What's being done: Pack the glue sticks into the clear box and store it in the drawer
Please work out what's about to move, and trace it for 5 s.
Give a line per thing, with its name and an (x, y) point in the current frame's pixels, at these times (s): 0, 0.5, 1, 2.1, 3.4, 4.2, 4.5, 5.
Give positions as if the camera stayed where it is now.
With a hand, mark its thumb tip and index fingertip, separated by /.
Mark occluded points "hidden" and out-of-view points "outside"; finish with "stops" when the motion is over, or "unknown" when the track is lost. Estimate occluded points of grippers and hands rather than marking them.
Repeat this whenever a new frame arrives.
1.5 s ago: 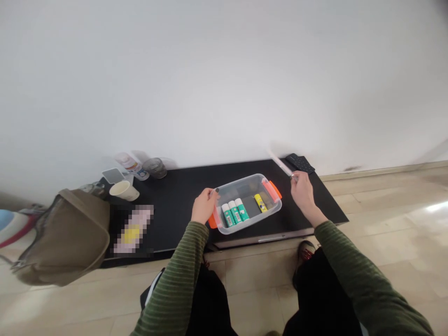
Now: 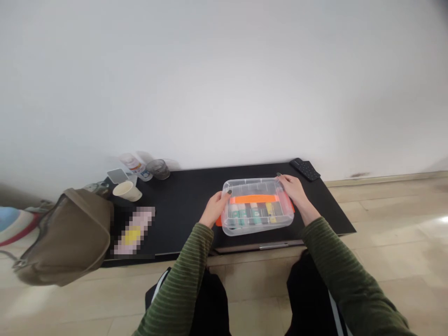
right hand: (279, 176)/(275, 181) (275, 177)/(275, 186) (285, 184)/(281, 189) (279, 198)/(277, 192) (280, 199)/(278, 196) (274, 253)/(276, 257) (269, 245)/(273, 247) (270, 252)/(274, 254)

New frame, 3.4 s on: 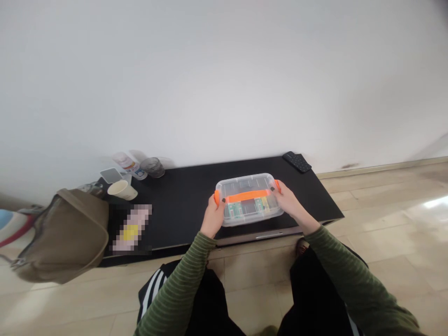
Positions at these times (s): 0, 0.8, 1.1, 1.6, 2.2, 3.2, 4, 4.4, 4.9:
clear plastic box with orange latches: (249, 201) (250, 201) (250, 200) (249, 200) (250, 210) (250, 260) (247, 260) (245, 255) (243, 240)
clear lid with orange handle: (249, 196) (250, 196) (251, 195) (250, 194) (250, 206) (250, 256) (247, 256) (245, 251) (243, 239)
pale drawer with silver handle: (267, 235) (267, 235) (269, 235) (271, 240) (276, 275) (284, 287) (283, 289) (282, 276) (274, 245)
left hand: (226, 200)/(221, 194) (228, 198)/(226, 200) (228, 199)/(226, 199) (228, 199)/(225, 198) (224, 215)/(225, 207) (230, 260)/(229, 256) (240, 265)/(242, 251) (247, 263)/(252, 262) (246, 262)/(250, 260)
right hand: (273, 190)/(270, 188) (269, 241)/(271, 245) (265, 236)/(268, 237) (265, 242)/(270, 244) (273, 282)/(275, 290) (270, 250)/(269, 247) (271, 298)/(277, 312) (267, 278)/(270, 291) (261, 248)/(264, 260)

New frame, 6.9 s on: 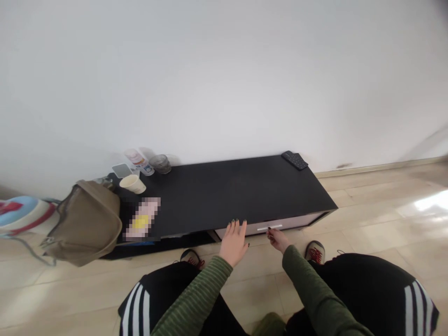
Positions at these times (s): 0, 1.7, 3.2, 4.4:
clear plastic box with orange latches: hidden (284, 250) (243, 190) (228, 184)
clear lid with orange handle: hidden (284, 246) (243, 186) (279, 162)
pale drawer with silver handle: (270, 227) (276, 275) (267, 227) (267, 227)
left hand: (245, 243)/(245, 222) (267, 306)/(269, 298) (214, 184)/(215, 194) (201, 185)/(205, 195)
right hand: (267, 229)/(270, 230) (299, 234)/(312, 234) (267, 178)/(265, 181) (291, 164)/(297, 156)

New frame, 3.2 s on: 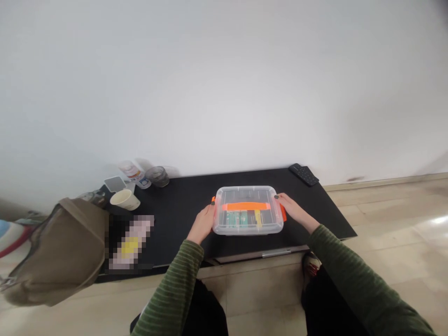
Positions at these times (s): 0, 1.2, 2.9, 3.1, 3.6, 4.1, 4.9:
clear plastic box with orange latches: (249, 212) (231, 203) (228, 200) (222, 200) stops
clear lid with orange handle: (249, 207) (289, 180) (280, 185) stops
green and white glue stick: hidden (234, 206) (222, 202) (243, 186) (252, 227) (264, 225) (271, 205)
green and white glue stick: hidden (243, 203) (225, 197) (247, 177) (252, 217) (263, 215) (274, 201)
white glue cap: hidden (231, 200) (218, 201) (237, 183) (247, 226) (259, 225) hidden
white glue cap: hidden (240, 198) (221, 195) (240, 172) (244, 215) (254, 213) (261, 214)
left hand: (215, 204)/(216, 215) (200, 205)/(204, 216) (222, 215)/(224, 220) (218, 211)/(221, 211) (246, 215)/(245, 212) (255, 214)/(254, 212) (265, 223)/(262, 218)
right hand: (275, 198)/(273, 199) (304, 183)/(311, 174) (221, 189)/(224, 185) (239, 195)/(242, 182) (254, 223)/(250, 212) (267, 216)/(263, 209) (273, 214)/(278, 205)

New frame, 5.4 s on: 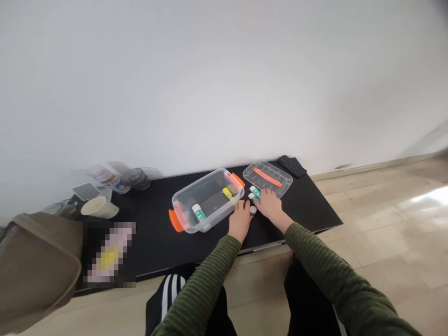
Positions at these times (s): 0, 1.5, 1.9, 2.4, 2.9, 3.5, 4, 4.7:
yellow glue stick: (228, 193) hidden (203, 204) (232, 224) (276, 194) (265, 194) (269, 195) (270, 199)
green and white glue stick: (199, 214) hidden (205, 213) (234, 238) (272, 202) (258, 196) stops
green and white glue stick: (256, 192) (259, 205) stops
yellow glue cap: (225, 190) hidden (200, 204) (227, 222) (230, 214) (254, 215) (251, 215) (250, 217)
white glue cap: (196, 208) hidden (201, 214) (224, 238) (234, 226) (249, 206) (245, 205) (243, 206)
white glue cap: (253, 210) hidden hidden (251, 220) stops
left hand: (249, 216)/(249, 203) (209, 227)/(213, 227) (210, 225)/(213, 221) (220, 228)/(220, 212) (234, 213)/(234, 217) (253, 221)/(253, 212) (250, 222)/(248, 211) (248, 225)/(246, 218)

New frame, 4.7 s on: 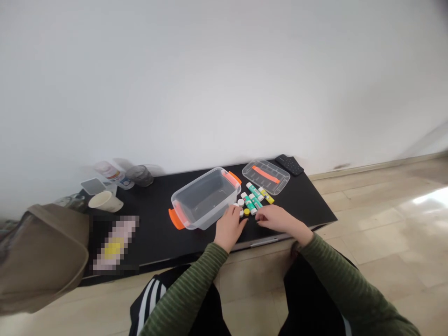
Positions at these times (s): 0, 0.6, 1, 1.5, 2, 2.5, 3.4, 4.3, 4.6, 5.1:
yellow glue stick: (267, 195) (267, 195) (265, 193) (265, 194) (262, 195) (257, 205) (254, 213) (266, 196) stops
yellow glue cap: (246, 212) (246, 212) (246, 211) (247, 213) (243, 203) (241, 203) (245, 209) (262, 192) stops
left hand: (245, 219)/(243, 213) (222, 196)/(231, 220) (246, 215)/(247, 211) (247, 215)/(246, 213) (244, 204)/(243, 203) (239, 203)/(239, 203) (247, 209)/(245, 208) (238, 217)/(241, 212) (239, 217)/(240, 211) (243, 215)/(241, 212)
right hand: (258, 222)/(256, 221) (261, 189)/(266, 216) (269, 201)/(270, 200) (268, 200)/(271, 197) (266, 202)/(267, 201) (261, 210)/(256, 205) (258, 217)/(257, 216) (268, 201)/(272, 200) (266, 201)/(266, 198) (257, 211)/(259, 206)

